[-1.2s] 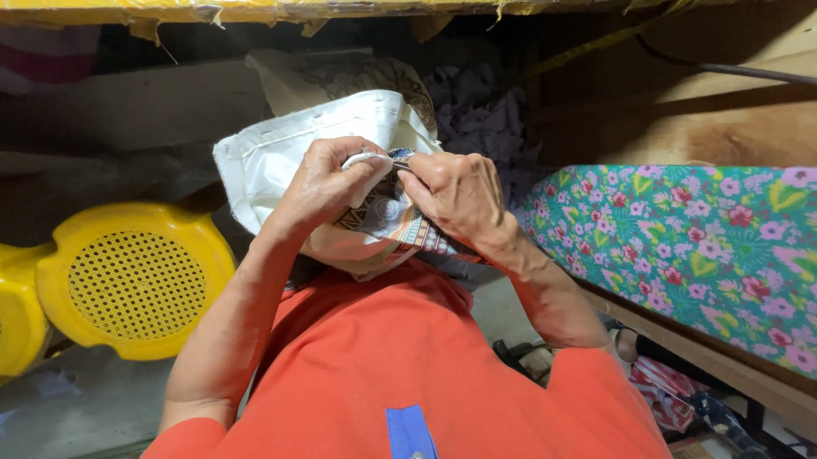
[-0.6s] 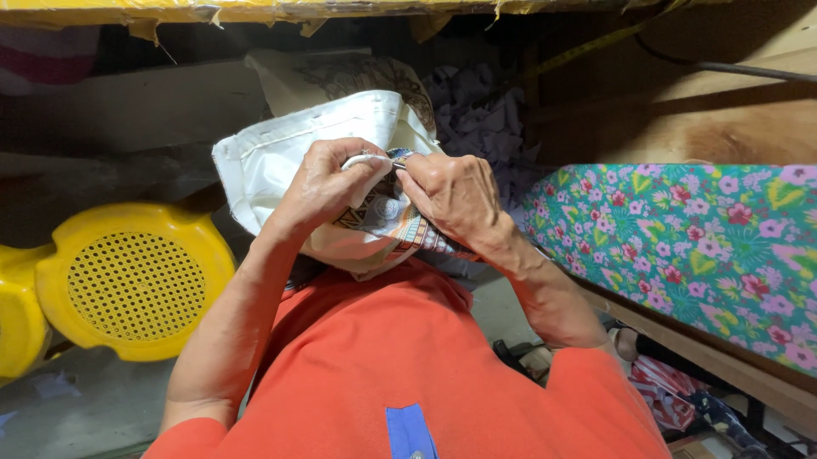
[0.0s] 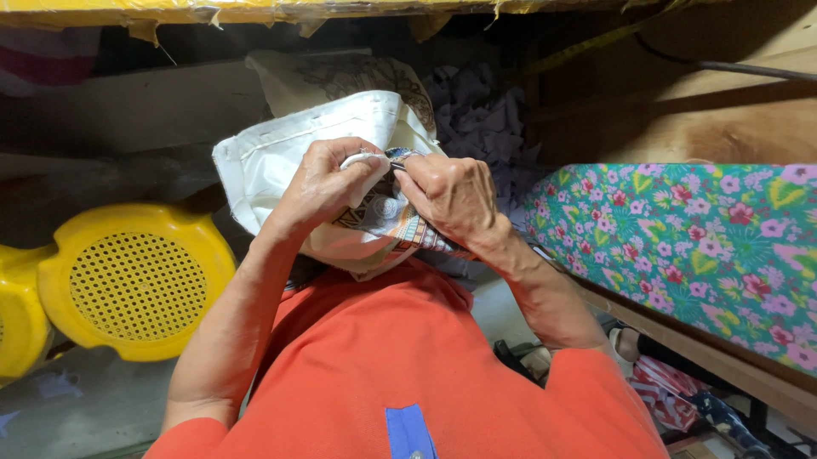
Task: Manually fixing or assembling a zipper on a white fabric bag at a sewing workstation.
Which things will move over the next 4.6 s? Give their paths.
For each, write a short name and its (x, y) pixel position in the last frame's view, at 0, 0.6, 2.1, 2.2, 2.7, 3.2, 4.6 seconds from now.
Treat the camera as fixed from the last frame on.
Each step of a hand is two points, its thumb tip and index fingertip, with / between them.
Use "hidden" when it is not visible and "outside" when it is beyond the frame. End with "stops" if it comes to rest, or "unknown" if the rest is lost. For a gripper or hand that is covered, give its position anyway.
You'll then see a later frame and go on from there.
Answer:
small metal tool with red handle: (400, 164) (416, 162) (391, 156) (390, 155) (389, 155) (409, 154) (384, 152)
left hand: (377, 163)/(388, 161) (385, 174)/(388, 156) (378, 162)/(383, 156) (379, 162)/(383, 157) (379, 162)/(382, 158) (380, 168)/(380, 161) (366, 151)/(374, 155)
right hand: (398, 171)/(422, 188) (405, 172)/(417, 159) (389, 163)/(423, 178) (388, 163)/(421, 179) (387, 164)/(419, 179) (396, 157)/(412, 149) (386, 160)/(414, 173)

